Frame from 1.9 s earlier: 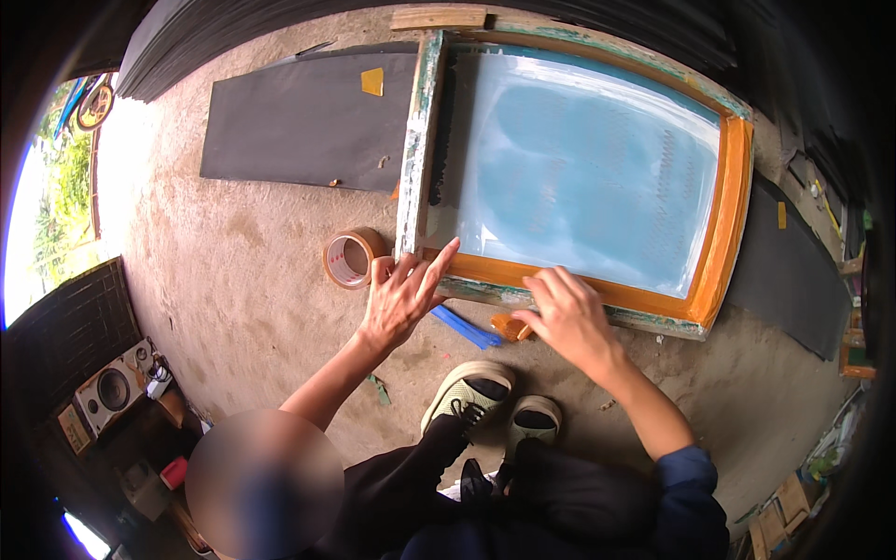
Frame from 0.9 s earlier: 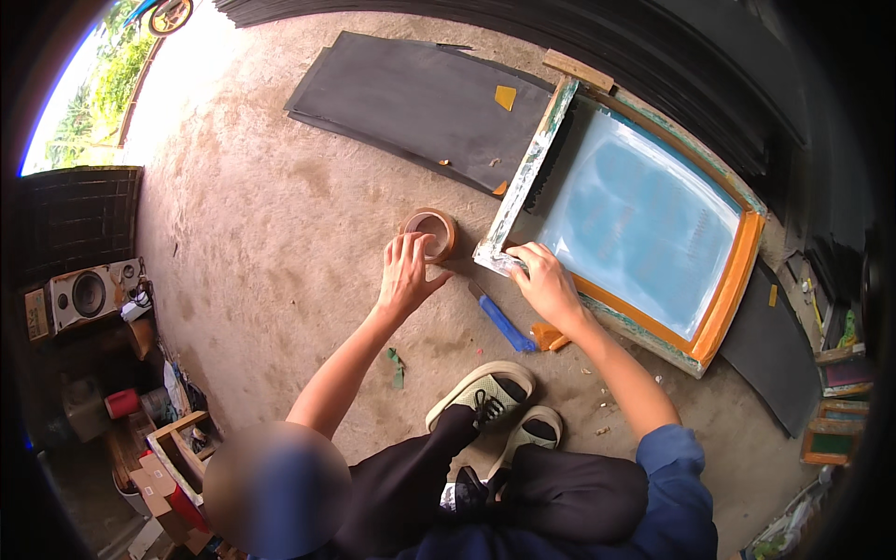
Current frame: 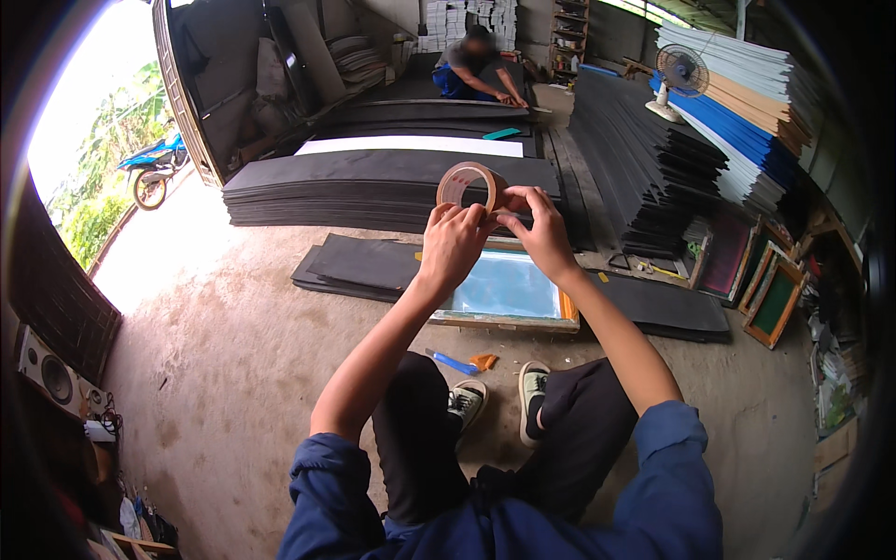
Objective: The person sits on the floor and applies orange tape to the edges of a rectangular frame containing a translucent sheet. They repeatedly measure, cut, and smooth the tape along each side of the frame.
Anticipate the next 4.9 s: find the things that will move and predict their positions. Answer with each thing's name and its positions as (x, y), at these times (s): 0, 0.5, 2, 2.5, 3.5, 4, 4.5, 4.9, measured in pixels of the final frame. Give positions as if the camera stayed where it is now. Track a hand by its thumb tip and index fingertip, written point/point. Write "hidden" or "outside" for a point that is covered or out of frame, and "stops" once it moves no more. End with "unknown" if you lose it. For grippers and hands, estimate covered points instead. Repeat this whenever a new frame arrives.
roll of orange-brown tape: (469, 189) (499, 241) (447, 294) (448, 292) (451, 292) (410, 287) (404, 321) (405, 326)
strip of orange tape: hidden hidden (520, 303) (522, 298) (521, 302) (497, 304) (493, 322) (494, 324)
left hand: (494, 222)/(481, 221) (510, 237)/(501, 236) (466, 293)/(449, 292) (468, 291)/(450, 290) (470, 290)/(451, 290) (436, 283)/(417, 285) (425, 315)/(408, 316) (426, 321)/(409, 321)
right hand: (500, 218)/(508, 197) (515, 228)/(520, 214) (567, 332)/(593, 324) (567, 329)/(602, 318) (566, 334)/(600, 329) (569, 335)/(586, 339) stops

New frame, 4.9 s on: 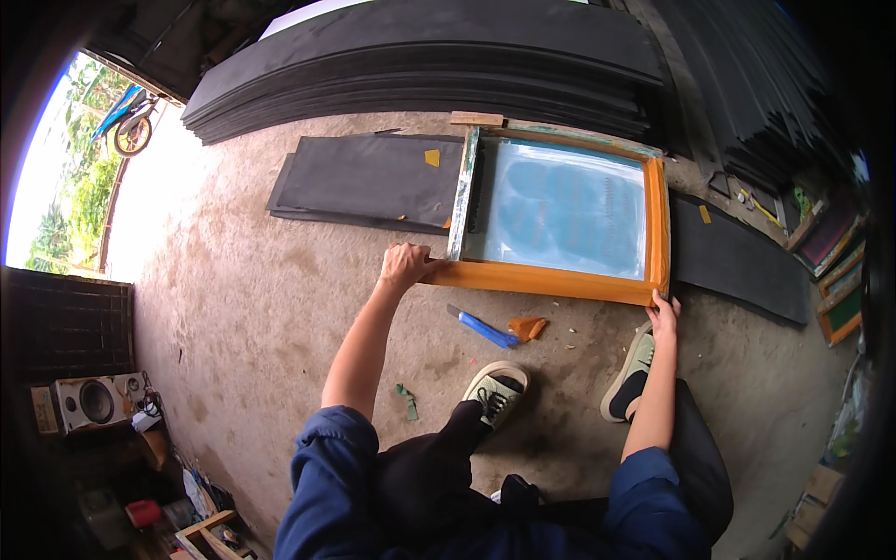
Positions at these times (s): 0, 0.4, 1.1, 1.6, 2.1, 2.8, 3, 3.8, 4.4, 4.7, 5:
roll of orange-brown tape: (417, 269) (429, 270) (415, 268) (423, 269) (443, 269) (444, 272) (444, 272) (433, 271) (395, 267) (412, 295) (417, 296)
blue utility knife: (486, 329) (486, 329) (486, 329) (474, 319) (470, 307) (462, 313) (461, 314) (479, 253) (477, 255) (477, 322) (493, 332)
left hand: (446, 264)/(422, 263) (450, 270)/(444, 247) (445, 301)/(445, 268) (391, 291)/(383, 277) (459, 262)/(451, 256) (459, 261)/(449, 260) (460, 261)/(447, 259) (453, 263)/(434, 262) (402, 275)/(389, 259) (426, 315)/(417, 303) (418, 287)/(409, 274)
right hand: (653, 290)/(668, 290) (655, 289)/(670, 291) (613, 290)/(627, 285) (483, 331)/(480, 314) (463, 290)/(481, 276) (457, 289)/(471, 277) (457, 290)/(466, 281) (472, 263)/(491, 253) (471, 269)/(486, 257) (478, 333)/(483, 316) (514, 326)/(513, 307)

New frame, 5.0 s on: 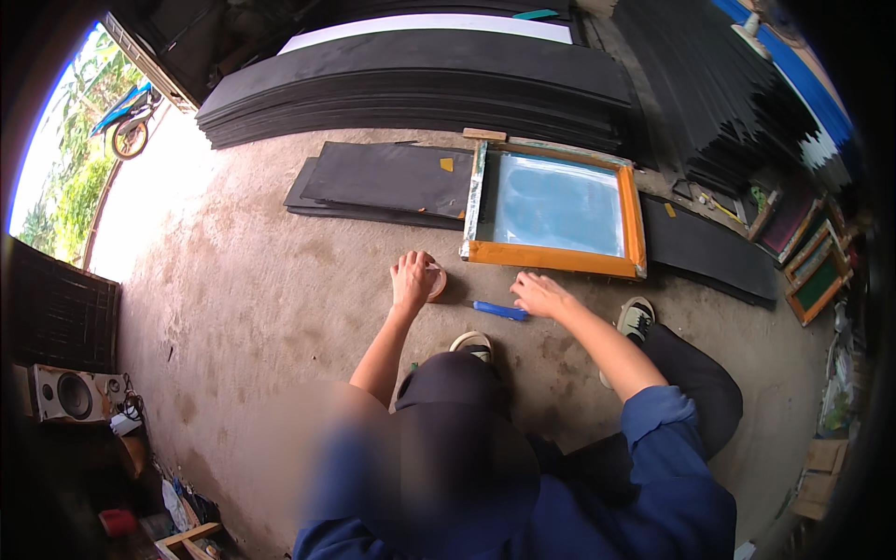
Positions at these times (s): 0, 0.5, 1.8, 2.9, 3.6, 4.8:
strip of orange tape: (552, 258) (552, 258) (569, 257) (596, 222) (557, 255) (554, 248)
left hand: (433, 272)/(426, 261) (452, 253)/(444, 242) (467, 243)/(466, 241) (462, 194)/(452, 186) (468, 247)/(462, 246) (471, 251)/(470, 247)
right hand: (518, 304)/(515, 288) (654, 237)/(655, 232) (657, 256)/(661, 254) (697, 231)/(698, 232) (641, 270)/(644, 271) (631, 268)/(632, 267)

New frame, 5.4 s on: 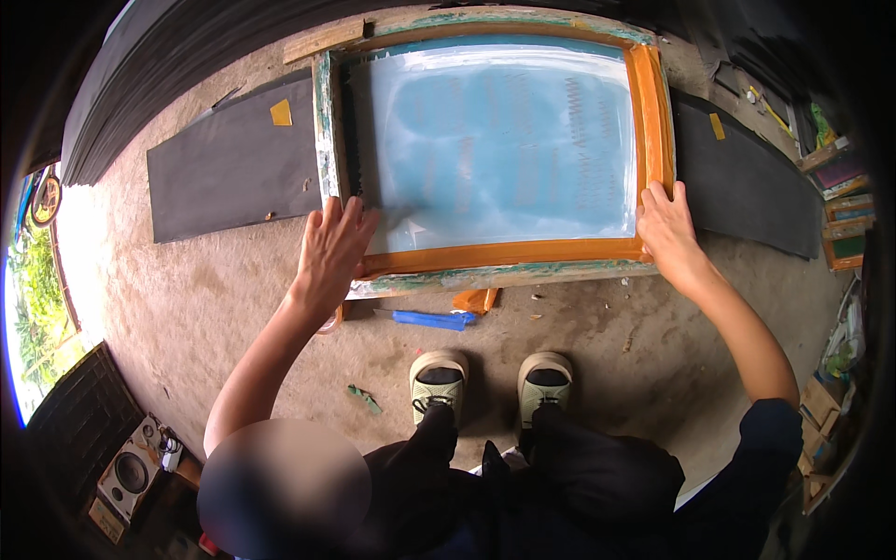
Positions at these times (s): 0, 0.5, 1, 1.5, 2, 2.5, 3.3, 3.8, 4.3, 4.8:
left hand: (358, 248)/(366, 230) (593, 258)/(570, 218) (506, 312)/(498, 215) (364, 320)/(324, 251) (376, 290)/(307, 242) (358, 272)/(352, 266) (362, 285)/(346, 263) (362, 284)/(359, 279) (364, 283)/(338, 270) (389, 259)/(350, 249)
right hand: (652, 237)/(650, 221) (653, 280)/(672, 249) (655, 277)/(672, 251) (576, 288)/(576, 225) (419, 268)/(387, 231) (414, 275)/(381, 229) (411, 268)/(401, 240) (413, 274)/(408, 270) (428, 280)/(415, 277) (425, 287)/(408, 279)

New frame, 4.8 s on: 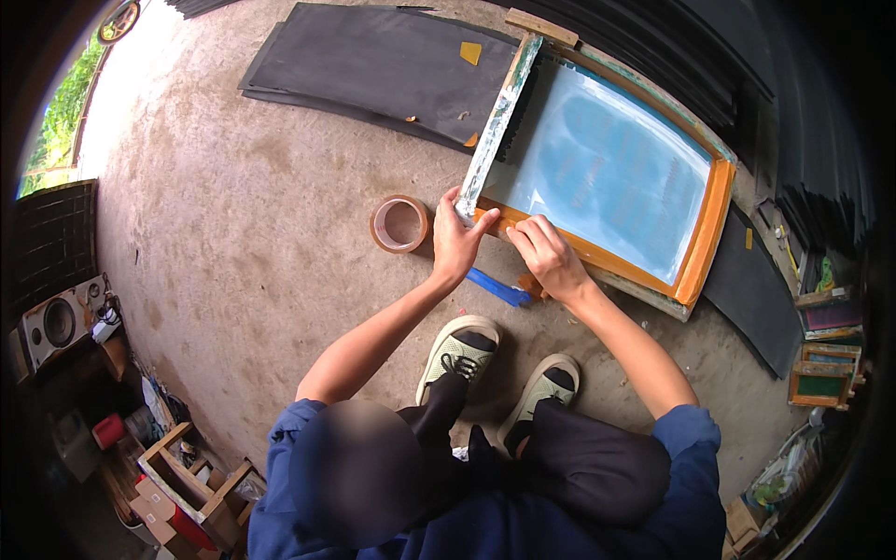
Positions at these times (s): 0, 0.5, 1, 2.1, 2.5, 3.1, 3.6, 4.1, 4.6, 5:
left hand: (497, 213)/(455, 190) (470, 211)/(457, 186) (463, 209)/(457, 186) (491, 220)/(454, 170) (547, 258)/(567, 236) (584, 275)/(588, 250) (570, 262)/(583, 258) (558, 260)/(576, 257) stops
right hand: (525, 247)/(517, 234) (516, 223)/(519, 220) (495, 222)/(501, 217) (604, 280)/(614, 261) (626, 282)/(629, 271) (628, 277)/(631, 275) (641, 289)/(643, 282) (668, 318)/(669, 303) (679, 311)/(677, 300) (680, 309)/(683, 307)

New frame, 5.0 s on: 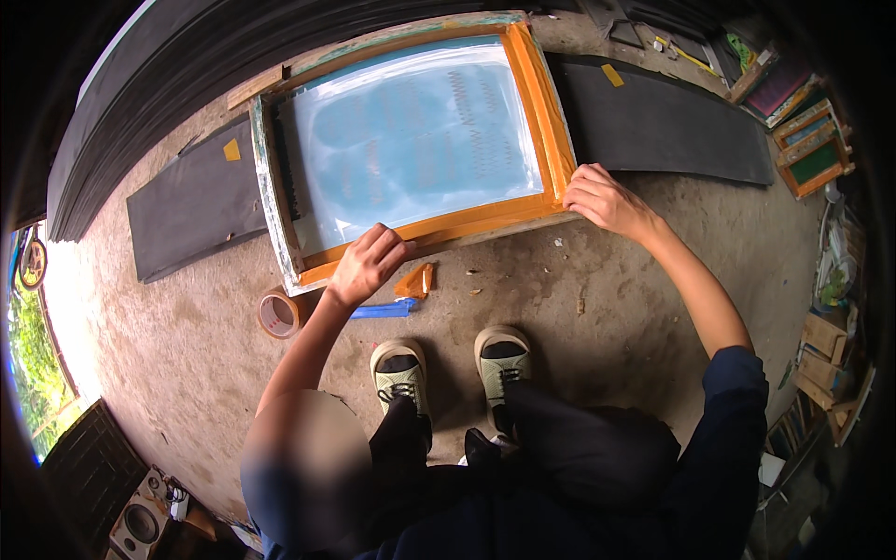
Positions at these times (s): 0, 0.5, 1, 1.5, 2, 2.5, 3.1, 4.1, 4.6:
left hand: (401, 258)/(412, 243) (396, 265)/(411, 251) (528, 209)/(536, 192) (528, 275)/(563, 233) (493, 300)/(525, 264) (385, 244)/(382, 270) (425, 237)/(379, 259) stops
right hand: (572, 208)/(572, 203) (577, 218)/(569, 210) (586, 210)/(582, 195) (577, 207)/(574, 194) (562, 215)/(561, 190) (532, 202)/(534, 199) (462, 231)/(479, 211) (502, 278)/(488, 236) (467, 269)/(469, 221)

